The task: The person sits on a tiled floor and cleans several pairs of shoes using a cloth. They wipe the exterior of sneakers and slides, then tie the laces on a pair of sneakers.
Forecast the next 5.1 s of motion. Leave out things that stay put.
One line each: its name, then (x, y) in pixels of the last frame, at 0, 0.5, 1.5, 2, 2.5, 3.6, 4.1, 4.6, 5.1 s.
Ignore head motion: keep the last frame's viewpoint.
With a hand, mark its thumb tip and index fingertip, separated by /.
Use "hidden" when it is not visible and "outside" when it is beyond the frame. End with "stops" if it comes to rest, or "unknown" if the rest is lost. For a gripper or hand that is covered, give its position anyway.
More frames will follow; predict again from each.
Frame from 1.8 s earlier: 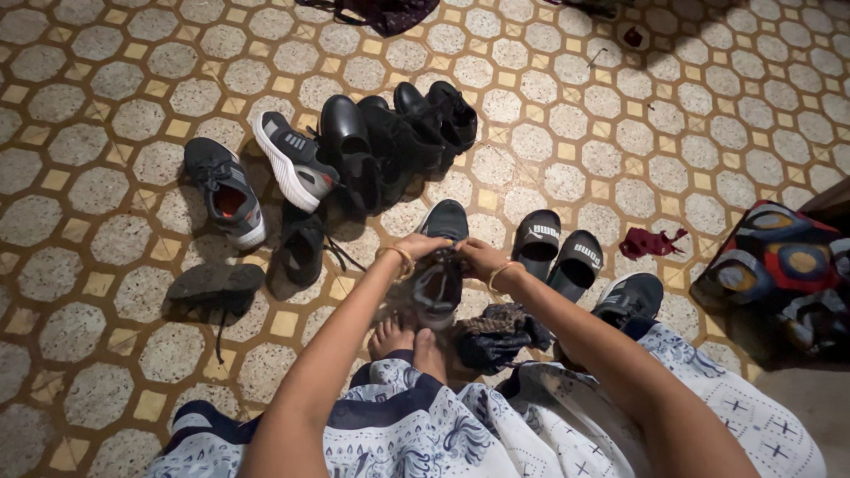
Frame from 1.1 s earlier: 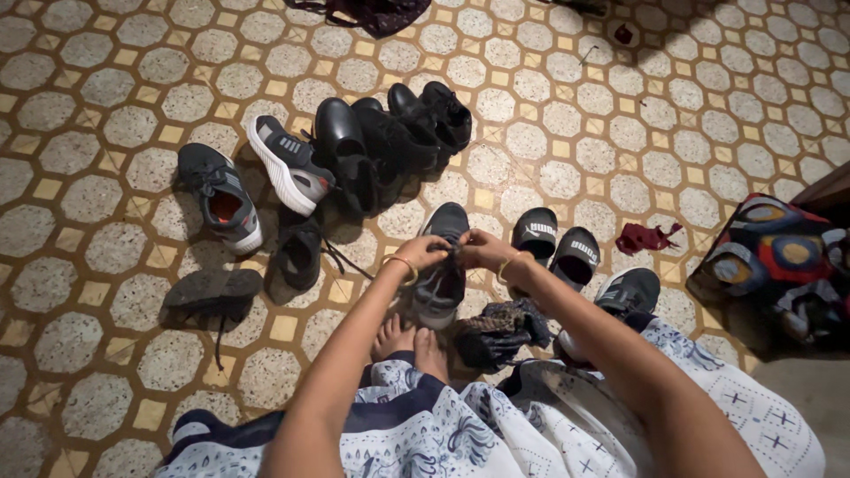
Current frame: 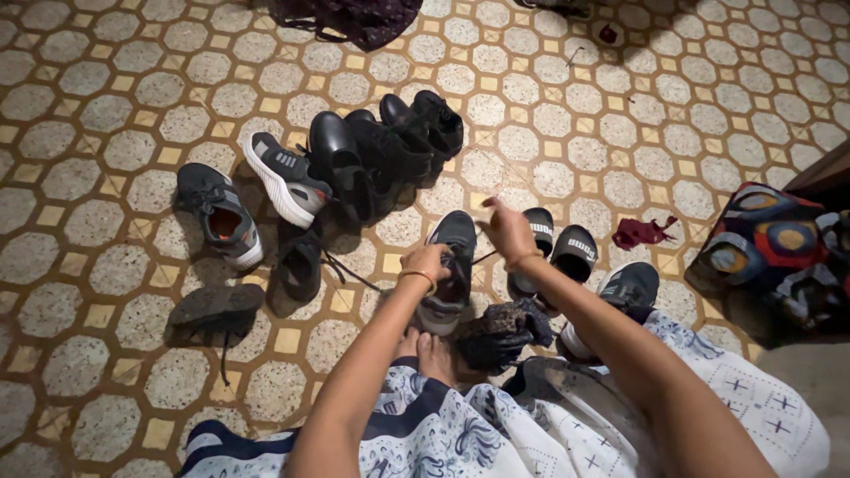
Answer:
dark shoelace: (478, 258) (511, 217) (437, 242) (432, 237) (428, 209) (478, 240) (480, 243) (476, 258) (453, 261)
left hand: (446, 273)/(448, 250) (443, 271)/(446, 252) (436, 233)/(443, 223) (425, 209)/(424, 209) (418, 156)/(415, 160) (424, 264)/(419, 259) (444, 272)/(426, 258) (430, 268)/(427, 263) (428, 261)/(420, 255)
right hand: (481, 219)/(486, 208) (529, 216)/(532, 210) (456, 284)/(467, 283) (450, 287)/(465, 278) (449, 285)/(465, 277) (487, 172)/(475, 189) (481, 173)/(459, 195) (463, 206)/(454, 227) (458, 276)/(466, 266)

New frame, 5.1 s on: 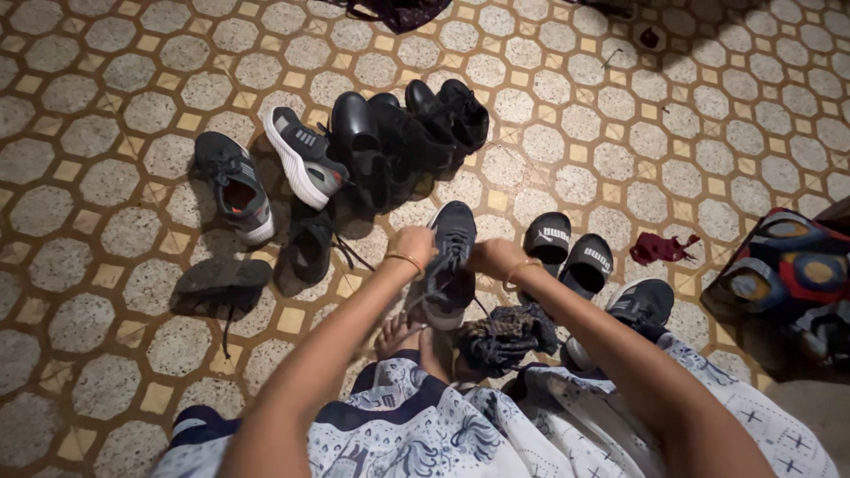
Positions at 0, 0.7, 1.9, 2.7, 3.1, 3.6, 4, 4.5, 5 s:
dark shoelace: (461, 259) (449, 256) (448, 253) (441, 245) (450, 239) (438, 230) (434, 215) (446, 255) (448, 251)
left hand: (435, 257)/(428, 250) (450, 244)/(433, 241) (448, 248)/(444, 247) (441, 229)/(441, 233) (444, 231)/(452, 225) (445, 206)/(455, 190) (428, 185)/(438, 182) (435, 266)/(414, 254) (447, 280)/(423, 252)
right hand: (464, 274)/(473, 264) (451, 281)/(466, 266) (459, 282)/(470, 260) (451, 284)/(466, 264) (452, 281)/(463, 269) (459, 282)/(471, 267) (456, 282)/(468, 265) (463, 266)/(471, 263) (457, 258)/(462, 255)

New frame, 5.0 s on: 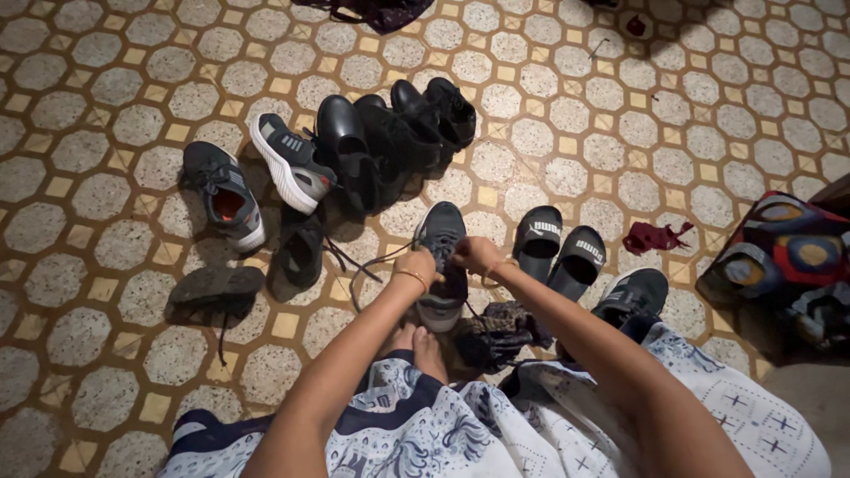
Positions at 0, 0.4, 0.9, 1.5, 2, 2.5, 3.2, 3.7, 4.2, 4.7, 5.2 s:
dark shoelace: (442, 251) (444, 246) (448, 251) (452, 249) (447, 250) (448, 249) (472, 236) (454, 245) (449, 246) stops
left hand: (442, 279)/(417, 253) (422, 274)/(412, 254) (425, 266)/(413, 252) (423, 265)/(412, 245) (423, 258)/(415, 242) (423, 256)/(413, 239) (420, 259)/(411, 241) (421, 257)/(410, 242) (419, 258)/(409, 242) (436, 274)/(416, 262) (435, 258)/(432, 241)
right hand: (451, 257)/(456, 254) (458, 253)/(464, 239) (456, 254)/(461, 249) (455, 248)/(462, 245) (449, 250)/(457, 254) (456, 249)/(472, 259) (483, 227)/(496, 225) (452, 248)/(465, 253) (449, 247)/(463, 257) (452, 255)/(465, 266) (454, 293)/(476, 286)

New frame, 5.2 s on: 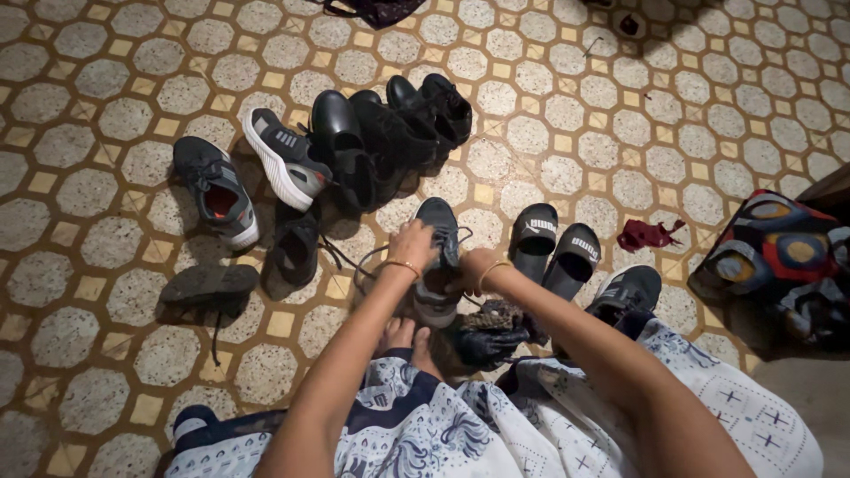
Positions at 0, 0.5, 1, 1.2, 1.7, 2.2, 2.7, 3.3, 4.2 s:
dark shoelace: (449, 247) (448, 252) (439, 285) (441, 284) (436, 249) (439, 248) (445, 205) (442, 216) (450, 253)
left hand: (431, 253)/(429, 236) (427, 249)/(438, 228) (426, 258)/(435, 230) (437, 276)/(435, 232) (414, 256)/(406, 236) (422, 240)/(415, 238) (455, 165)/(460, 155) (450, 176)/(442, 170) (445, 254)/(443, 250)
right hand: (451, 288)/(472, 281) (448, 276)/(451, 276) (428, 383)/(430, 369) (438, 389)/(447, 376) (468, 262)/(488, 252) (453, 273)/(460, 252) (447, 205)/(437, 206) (445, 236)/(450, 229) (460, 256)/(455, 257)

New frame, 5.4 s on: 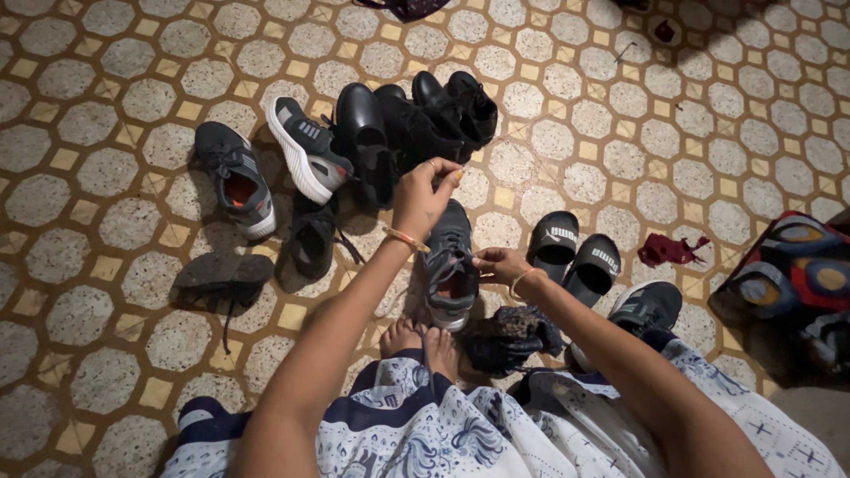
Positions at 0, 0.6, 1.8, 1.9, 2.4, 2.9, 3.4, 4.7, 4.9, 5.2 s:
dark shoelace: (452, 228) (500, 236) (478, 273) (479, 275) (484, 267) (446, 257) (448, 254) (458, 254) (462, 260) (468, 251)
left hand: (458, 172)/(456, 171) (490, 184)/(488, 176) (442, 252)/(453, 249) (441, 253)/(446, 248) (453, 270)/(441, 254) (434, 256)/(438, 254) (432, 256)/(439, 250) (446, 261)/(446, 254) (446, 265)/(441, 261) (464, 245)/(447, 252)
right hand: (473, 261)/(471, 265) (511, 177)/(504, 206) (474, 311)/(497, 320) (472, 311)/(496, 321) (477, 254)/(470, 262) (459, 266)/(457, 260) (458, 268)/(454, 261) (469, 316)/(470, 322) (475, 294)/(479, 299) (466, 252)/(460, 239)

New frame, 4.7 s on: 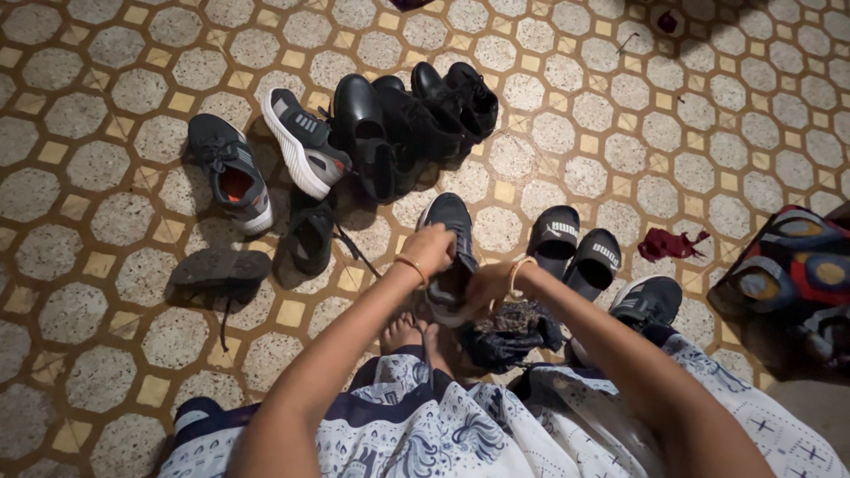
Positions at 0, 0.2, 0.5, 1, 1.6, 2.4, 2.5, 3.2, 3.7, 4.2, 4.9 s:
dark shoelace: (458, 250) (462, 255) (469, 246) (460, 221) (472, 241) (496, 255) (497, 266) (447, 253) (439, 251) (438, 250) (446, 251)
left hand: (446, 257)/(446, 250) (447, 261)/(442, 257) (465, 241)/(448, 247) (458, 179)/(451, 193) (470, 228)/(465, 227) (495, 191)/(487, 215) (491, 192)/(481, 219) (434, 256)/(429, 248) (428, 258)/(427, 250) (433, 258)/(430, 248) (446, 285)/(446, 265)
right hand: (470, 312)/(471, 317) (475, 290)/(479, 295) (467, 247)/(460, 235) (466, 239)/(461, 231) (471, 225)/(464, 204) (497, 209)/(495, 206) (492, 209)/(489, 206) (455, 260)/(453, 266) (448, 255)/(451, 253) (443, 254)/(449, 254) (452, 251)/(454, 257)

